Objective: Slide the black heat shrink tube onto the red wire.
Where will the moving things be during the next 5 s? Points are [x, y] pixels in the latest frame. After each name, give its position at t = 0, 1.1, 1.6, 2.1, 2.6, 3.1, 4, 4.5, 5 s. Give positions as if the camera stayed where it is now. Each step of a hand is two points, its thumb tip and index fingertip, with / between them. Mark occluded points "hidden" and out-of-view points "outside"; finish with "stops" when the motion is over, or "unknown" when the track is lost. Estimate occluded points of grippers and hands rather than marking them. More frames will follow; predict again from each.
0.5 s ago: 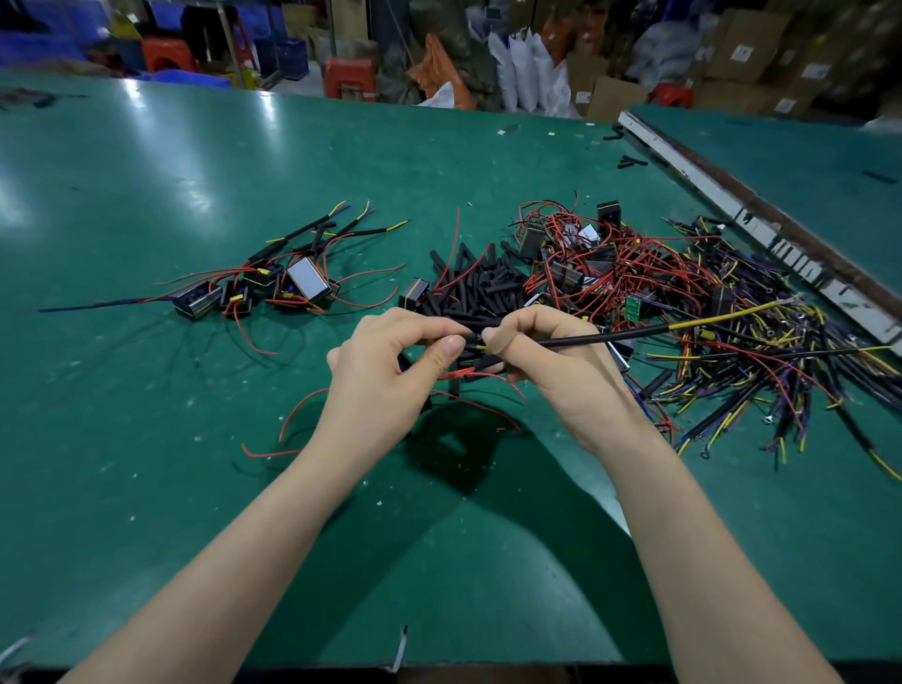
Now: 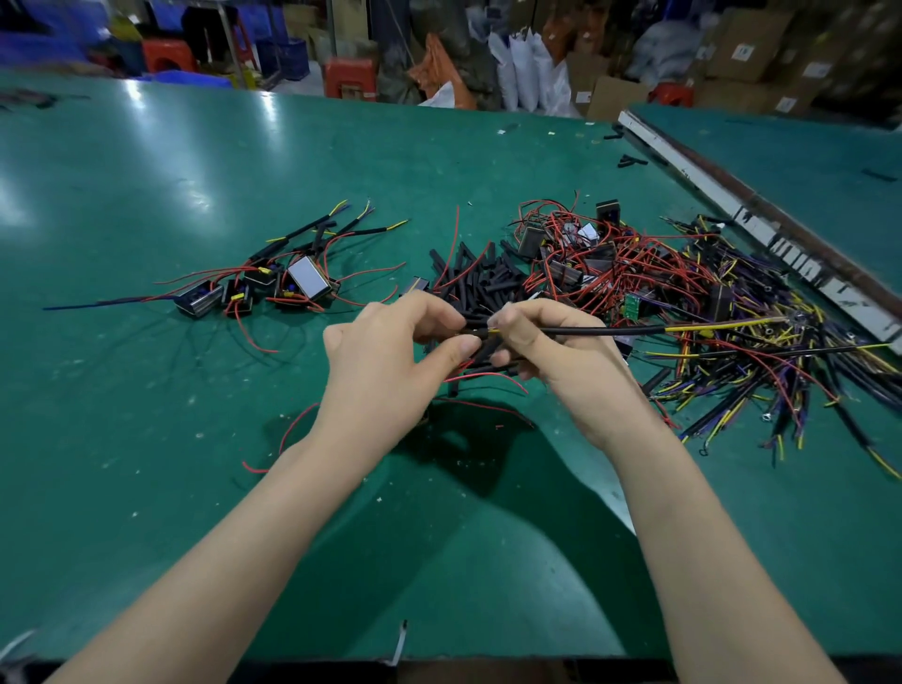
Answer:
black module with red wires and black-sleeved yellow and purple cable: [543, 331] [541, 314] [545, 308] [543, 313] [545, 314] [544, 316] [518, 311] [461, 271] [404, 230]
short black heat shrink tube: hidden hidden hidden hidden [493, 330] [494, 330] [474, 331] [434, 299] [374, 265]
left hand: [478, 336]/[471, 328] [487, 326]/[486, 334] [499, 324]/[508, 315] [507, 321]/[510, 317] [479, 316]/[455, 339] [495, 342]/[486, 361] [443, 361]/[440, 391] [403, 327]/[400, 356] [355, 287]/[360, 317]
right hand: [499, 307]/[487, 322] [536, 298]/[537, 274] [523, 293]/[547, 272] [542, 281]/[539, 289] [541, 285]/[544, 289] [530, 288]/[538, 293] [510, 281]/[509, 284] [421, 286]/[433, 274] [358, 256]/[380, 240]

